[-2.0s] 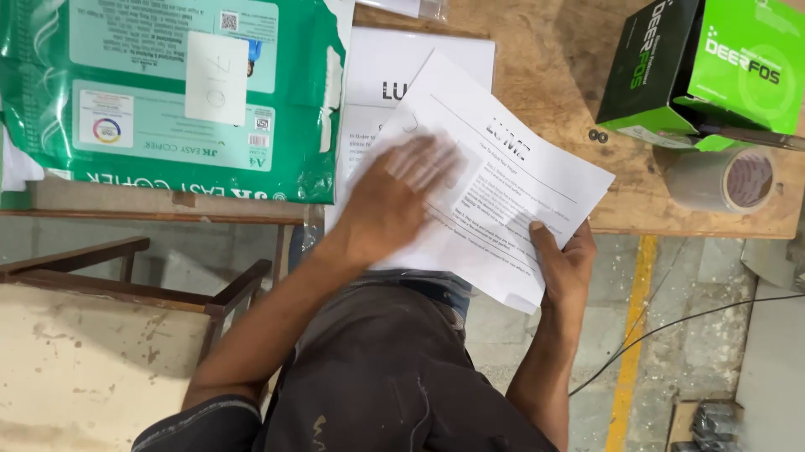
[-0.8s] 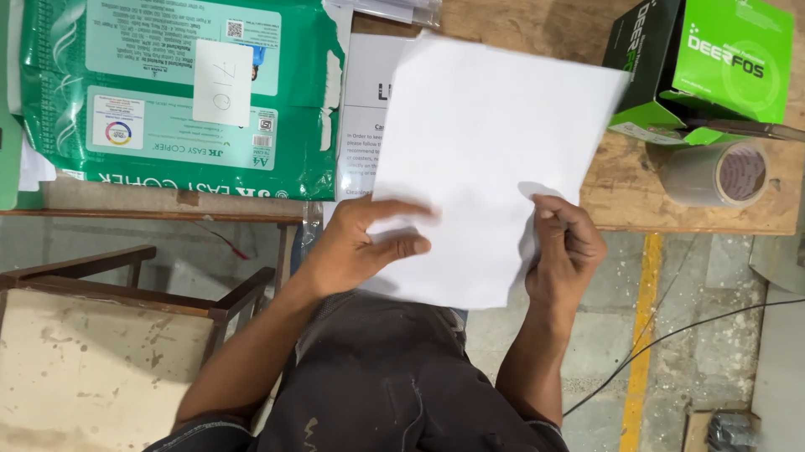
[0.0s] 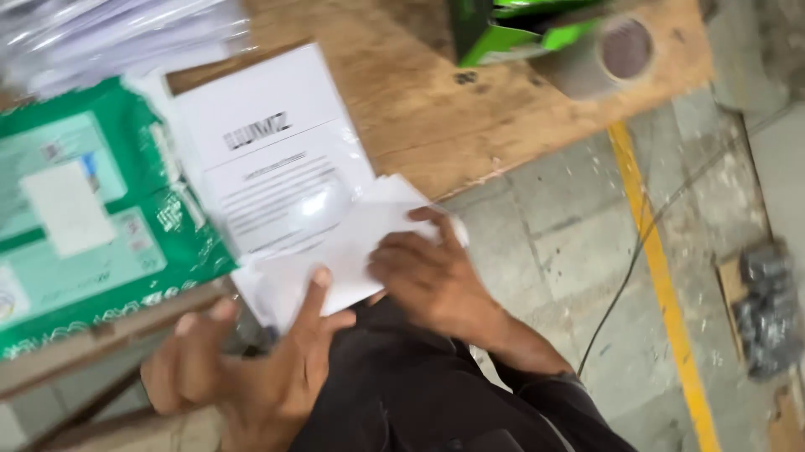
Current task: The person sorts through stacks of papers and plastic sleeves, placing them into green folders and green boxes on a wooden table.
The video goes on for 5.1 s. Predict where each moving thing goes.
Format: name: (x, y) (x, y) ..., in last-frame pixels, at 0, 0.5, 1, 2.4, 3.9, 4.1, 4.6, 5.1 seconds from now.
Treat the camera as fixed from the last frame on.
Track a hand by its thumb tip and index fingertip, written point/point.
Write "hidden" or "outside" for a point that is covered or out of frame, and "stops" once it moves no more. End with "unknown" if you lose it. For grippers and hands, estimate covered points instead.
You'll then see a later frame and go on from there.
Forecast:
white printed paper sheet: (346, 257) (352, 275) (380, 294) (291, 370) (220, 360) (211, 356) (184, 354) (157, 370)
left hand: (352, 311)/(320, 282) (323, 290)/(336, 266) (317, 294)/(324, 274) (138, 301)/(169, 285) outside/(98, 412) outside/(112, 430) (153, 376)/(129, 360) (164, 373)/(154, 352)
right hand: (383, 286)/(375, 270) (416, 263)/(432, 259) (443, 260)/(450, 231) (280, 383)/(274, 369) (229, 373)/(230, 350) (218, 362)/(220, 339) (230, 381)/(227, 340) (283, 408)/(268, 396)

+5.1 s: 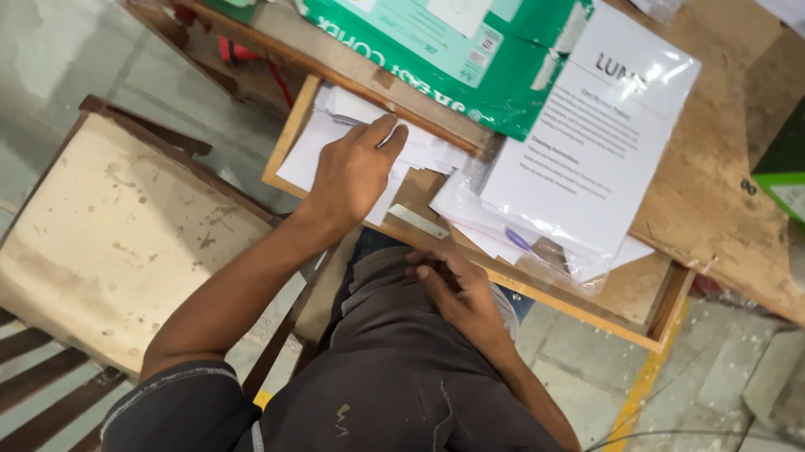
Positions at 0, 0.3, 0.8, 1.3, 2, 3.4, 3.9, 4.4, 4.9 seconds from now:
wooden desk drawer: (478, 226) (490, 223) (521, 207) hidden hidden hidden hidden hidden hidden
LUMZ sheets in plastic sleeve: (591, 144) (591, 144) (591, 144) (579, 134) (619, 200) (609, 181) stops
left hand: (382, 158)/(398, 137) (394, 238)/(442, 221) (405, 179)/(445, 173) (432, 110)/(459, 69) (443, 155)/(490, 94) (584, 151)/(607, 123) (592, 147)/(612, 121) (590, 152)/(610, 125) (590, 155)/(612, 126)
right hand: (424, 273)/(417, 253) (502, 308)/(516, 283) (555, 271)/(660, 258) (610, 228)/(657, 218) (701, 268)/(689, 244) unknown

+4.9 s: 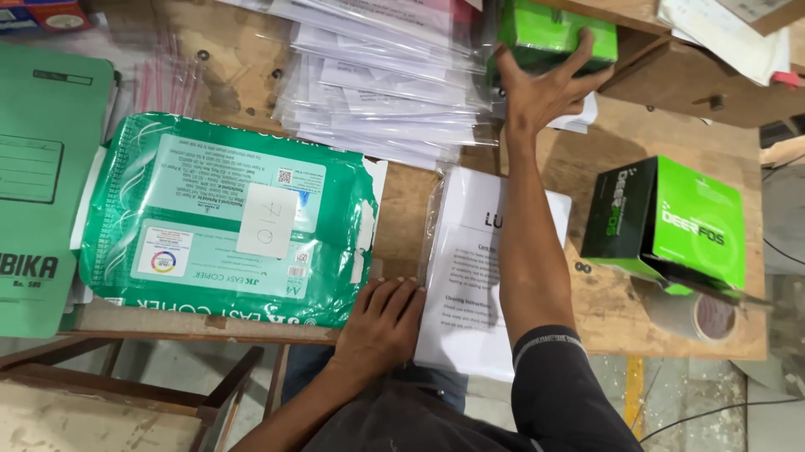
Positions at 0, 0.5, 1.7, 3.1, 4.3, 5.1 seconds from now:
green Deerfos box: (553, 35) (555, 112) (556, 163) (553, 164) (546, 161) (552, 171)
left hand: (413, 317)/(419, 290) (412, 326)/(419, 301) (430, 360)/(427, 336) (440, 353)/(445, 336) stops
right hand: (503, 49)/(594, 34) (497, 155)/(583, 139) (486, 202)/(574, 188) (484, 202)/(577, 187) (504, 168)/(528, 149) (489, 166)/(496, 150)

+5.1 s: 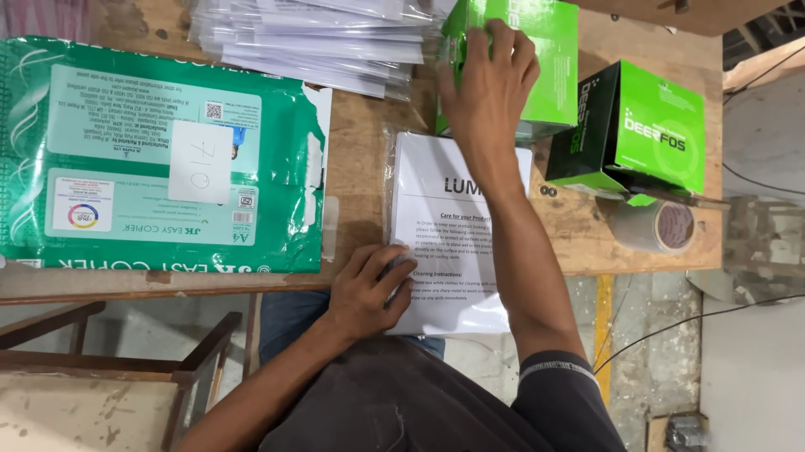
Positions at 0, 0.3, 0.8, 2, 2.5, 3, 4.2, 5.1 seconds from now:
green Deerfos box: (513, 69) (518, 69) (502, 69) hidden (521, 49) (519, 48) (510, 58) (523, 61)
left hand: (407, 280)/(413, 264) (408, 281)/(414, 265) (407, 283)/(411, 266) (410, 277)/(418, 261) (497, 136)/(508, 89) (474, 128)/(505, 100) (469, 134)/(487, 106) (488, 53)/(474, 20)
right hand: (446, 70)/(451, 49) (447, 76)/(449, 65) (466, 41)/outside unknown

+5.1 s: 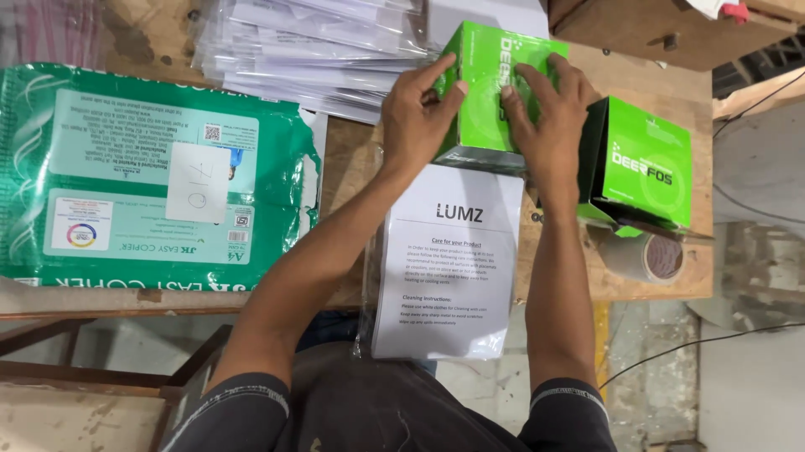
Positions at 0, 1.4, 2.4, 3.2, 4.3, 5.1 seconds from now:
green Deerfos box: (497, 94) (521, 112) (525, 114) (515, 114) (533, 117) (601, 117)
green and black Deerfos box with loose flaps: (635, 166) (635, 166) (635, 166) (635, 166) (633, 177) (682, 151)
left hand: (463, 86)/(450, 55) (451, 76)/(451, 67) (460, 76)/(459, 80) (463, 87)/(456, 70) (495, 165)/(462, 84) (550, 163)/(539, 81)
right hand: (507, 93)/(522, 70) (514, 95)/(536, 77) (513, 98)/(536, 80) (534, 121)/(568, 104) (550, 221)/(596, 200) (608, 182)/(642, 157)

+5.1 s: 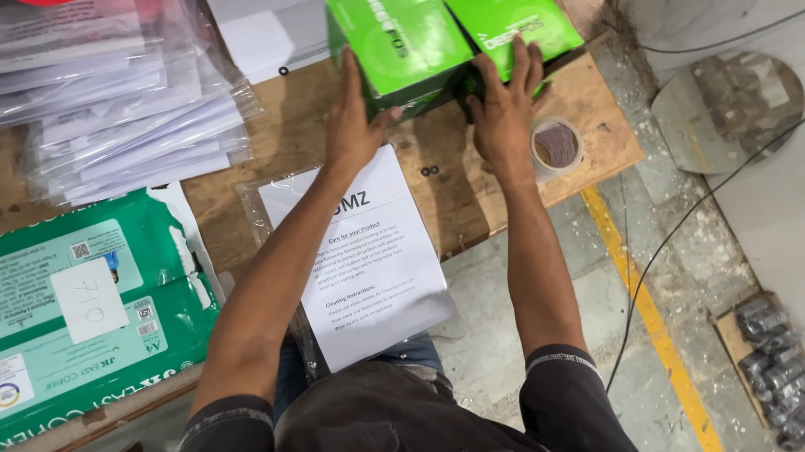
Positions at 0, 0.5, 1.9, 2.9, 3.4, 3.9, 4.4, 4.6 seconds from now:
green Deerfos box: (400, 48) (440, 19) (425, 11) stops
green and black Deerfos box with loose flaps: (518, 35) outside outside stops
stack of white papers: (270, 31) (270, 31) (279, 39) (256, 30) (251, 30) (254, 41) stops
left hand: (405, 111)/(341, 46) (435, 68)/(387, 1) (216, 166)/(210, 152) (221, 164)/(213, 154) (224, 165)/(218, 154) stops
right hand: (470, 100)/(477, 62) (506, 55)/(518, 20) (333, 46)/(361, 24) (301, 8)/(318, 6) outside (313, 19)/(319, 20) outside/(333, 7) (318, 9)/(317, 11)

